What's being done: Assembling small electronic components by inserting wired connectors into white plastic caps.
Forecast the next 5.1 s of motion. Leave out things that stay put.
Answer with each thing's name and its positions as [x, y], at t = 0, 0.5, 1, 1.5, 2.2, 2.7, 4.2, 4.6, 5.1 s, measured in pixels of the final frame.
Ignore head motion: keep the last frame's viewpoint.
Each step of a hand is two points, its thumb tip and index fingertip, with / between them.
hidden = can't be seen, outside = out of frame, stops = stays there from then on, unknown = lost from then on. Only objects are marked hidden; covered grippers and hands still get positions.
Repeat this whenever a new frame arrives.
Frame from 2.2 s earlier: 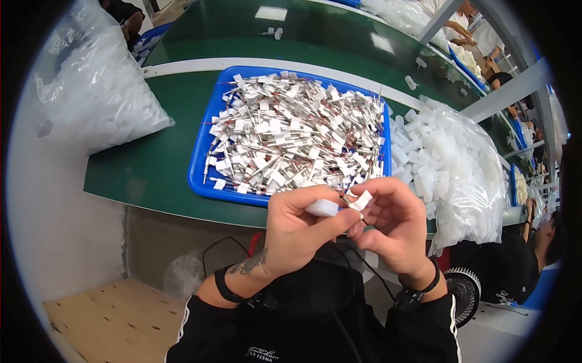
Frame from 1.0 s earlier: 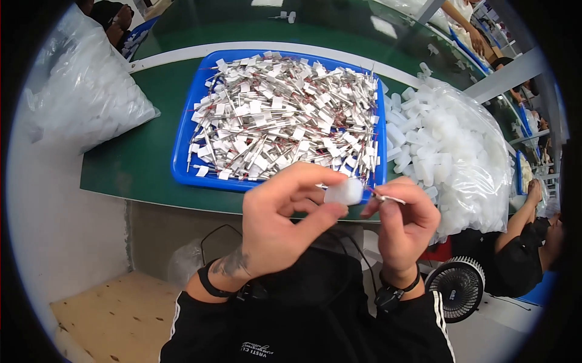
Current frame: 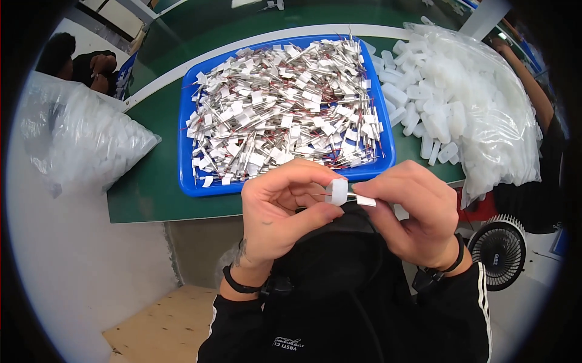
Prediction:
white plastic cap: [338, 191] [329, 190] [387, 203] [380, 126] hidden hidden hidden hidden hidden
wired metal connector with white tag: [356, 197] [351, 196] [398, 202] [384, 126] hidden hidden hidden hidden hidden
white plastic cap: hidden hidden hidden hidden hidden [215, 158] [323, 169] [310, 187] [302, 191]
left hand: [335, 208]/[333, 175] [335, 204]/[336, 179] [361, 221]/[360, 203] [340, 203]/[318, 164] [191, 165]/[171, 126] [202, 160]/[215, 143] [323, 187]/[315, 154] [298, 195]/[320, 170] [306, 210]/[303, 167]
right hand: [372, 195]/[367, 188] [367, 195]/[367, 183] [375, 206]/[377, 197] [393, 123]/[388, 117] [381, 33]/[383, 27] [253, 69]/[256, 61] [374, 188]/[376, 178] [357, 196]/[356, 188] [359, 198]/[357, 191]

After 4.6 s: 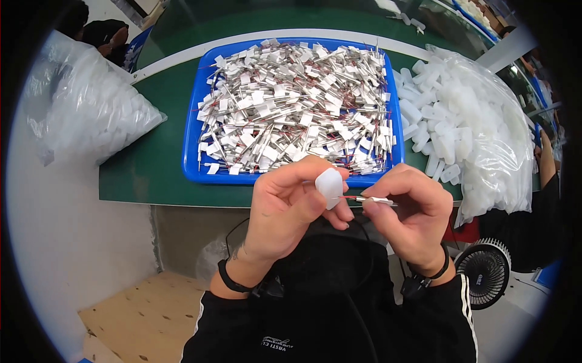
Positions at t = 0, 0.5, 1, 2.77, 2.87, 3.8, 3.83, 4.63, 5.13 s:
white plastic cap: [329, 187] [322, 190] [336, 196] outside stops
wired metal connector with white tag: [371, 200] [378, 202] [381, 204] outside stops
white plastic cap: hidden hidden hidden hidden hidden [259, 169] [258, 167] [331, 201] [321, 214]
wired metal connector with white tag: hidden hidden hidden hidden hidden hidden hidden [372, 177] [387, 207]
left hand: [320, 194]/[340, 172] [328, 210]/[324, 166] [335, 213]/[336, 178] outside/[97, 353] [163, 275]/[139, 248] [246, 166]/[273, 157] [244, 164]/[272, 157] [371, 194]/[374, 202] [368, 232]/[369, 220]
right hand: [370, 201]/[371, 193] [372, 204]/[374, 197] [367, 206]/[372, 199] [416, 65]/[415, 55] [420, 74]/[420, 63] [349, 72]/[354, 70] [352, 70]/[357, 69] [386, 187]/[369, 128] [397, 217]/[392, 209]

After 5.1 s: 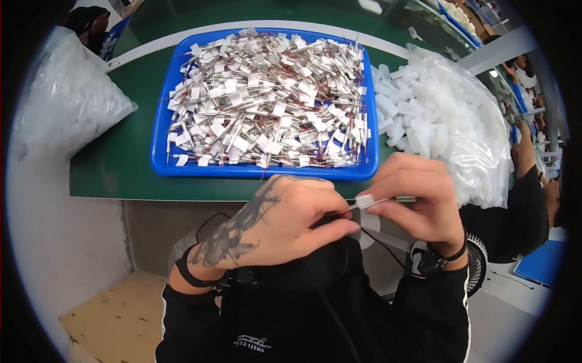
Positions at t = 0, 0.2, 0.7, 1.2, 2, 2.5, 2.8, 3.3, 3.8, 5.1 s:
white plastic cap: [290, 206] [293, 206] [385, 197] [359, 168] [369, 183] [378, 192] [374, 193] [367, 201] [396, 190] [396, 13]
wired metal connector with white tag: [363, 202] [372, 186] [422, 176] [414, 176] [399, 190] [415, 192] [417, 192] [410, 198] [405, 190] [403, 21]
left hand: [343, 228]/[344, 216] [333, 210]/[335, 209] [379, 211]/[380, 198] [341, 200]/[343, 166] [333, 202]/[337, 169] [332, 210]/[341, 186] [330, 208]/[338, 186] [326, 214]/[331, 193] [343, 223]/[346, 190] outside
right hand: [373, 212]/[368, 205] [385, 196]/[382, 188] [418, 195]/[409, 181] [412, 187]/[406, 174] [369, 206]/[376, 195] [362, 207]/[366, 200] [361, 209]/[366, 205] [354, 209]/[361, 208] [360, 212]/[360, 204] [408, 24]/[398, 27]

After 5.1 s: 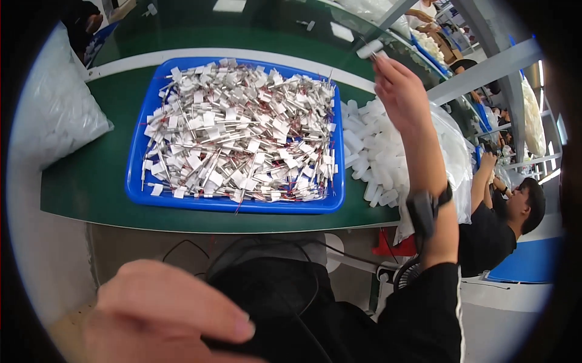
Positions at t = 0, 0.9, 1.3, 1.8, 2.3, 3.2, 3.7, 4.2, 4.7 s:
white plastic cap: [369, 49] [282, 22] stops
wired metal connector with white tag: [375, 57] [291, 26] [291, 26] [291, 26] [291, 26] [291, 26] [291, 26] hidden hidden
white plastic cap: hidden [211, 200] [142, 204] [195, 155] [231, 252] [266, 238] [319, 265] [270, 231] [271, 229]
wired metal connector with white tag: hidden hidden [214, 115] [261, 110] [295, 219] [355, 229] [325, 202] [320, 244] [324, 243]
left hand: outside [228, 205]/[215, 176] [171, 200]/[168, 175] [257, 158]/[237, 107] [275, 222]/[279, 205] [286, 241]/[278, 214] [310, 281]/[312, 248] [264, 239]/[267, 210] [262, 241]/[264, 210]
right hand: [379, 60]/[369, 62] [241, 189]/[247, 167] [238, 115]/[238, 106] [286, 115]/[282, 106] [300, 214]/[297, 195] [366, 223]/[351, 218] [321, 203]/[309, 193] [318, 239]/[317, 227] [315, 241]/[314, 234]

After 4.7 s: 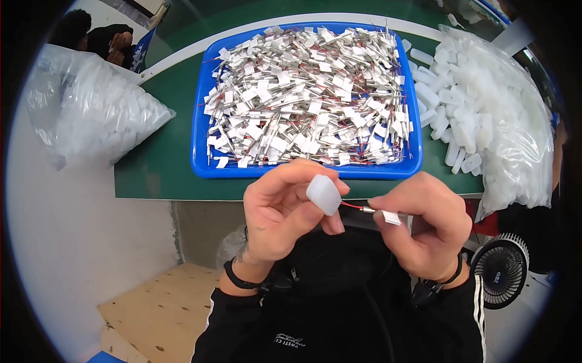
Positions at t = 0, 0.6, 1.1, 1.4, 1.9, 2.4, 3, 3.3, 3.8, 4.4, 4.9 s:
white plastic cap: [324, 194] [341, 205] [345, 202] [364, 207] [354, 214] [391, 104] outside stops
wired metal connector with white tag: [380, 214] [369, 213] [371, 206] [383, 212] [351, 215] [394, 107] outside outside outside outside hidden
white plastic cap: hidden hidden hidden hidden hidden hidden [425, 28] [303, 192] [248, 196] [279, 185] [345, 204]
wired metal connector with white tag: hidden hidden hidden hidden hidden hidden hidden hidden [327, 82] [393, 138] [418, 188]
left hand: [319, 207]/[326, 174] [334, 216]/[339, 185] [340, 210]/[345, 185] [349, 217]/[355, 183] [387, 237]/[377, 195] [360, 297]/[326, 198] [204, 194]/[181, 167] [297, 211]/[268, 166] [249, 201]/[221, 195] [312, 195]/[282, 156] [375, 217]/[348, 179]
right hand: [383, 210]/[379, 202] [376, 209]/[372, 203] [368, 208]/[370, 198] [374, 206]/[376, 197] [395, 222]/[395, 210] [435, 99]/[419, 94] [429, 32]/[426, 26] [311, 163]/[305, 156] [324, 100]/[315, 80] [376, 155]/[389, 80] [404, 197]/[400, 182]

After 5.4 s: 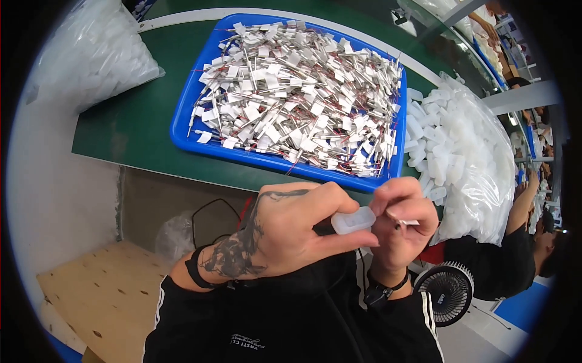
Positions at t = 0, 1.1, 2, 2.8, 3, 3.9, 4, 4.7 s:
white plastic cap: [353, 221] [316, 203] [359, 224] [406, 90] [402, 30] hidden hidden hidden
wired metal connector with white tag: [404, 223] [354, 219] [369, 226] [409, 94] [398, 36] hidden hidden hidden
white plastic cap: hidden hidden hidden hidden hidden [191, 160] [187, 160] [316, 168]
left hand: [363, 238]/[351, 206] [318, 221]/[324, 177] [353, 242]/[365, 203] [332, 244]/[343, 166] unknown
right hand: [393, 223]/[390, 206] [351, 220]/[358, 209] [354, 226]/[362, 216] [417, 99]/[407, 99] [420, 77]/[420, 68] [297, 61]/[301, 58] [291, 56]/[294, 54] [390, 169]/[387, 162]

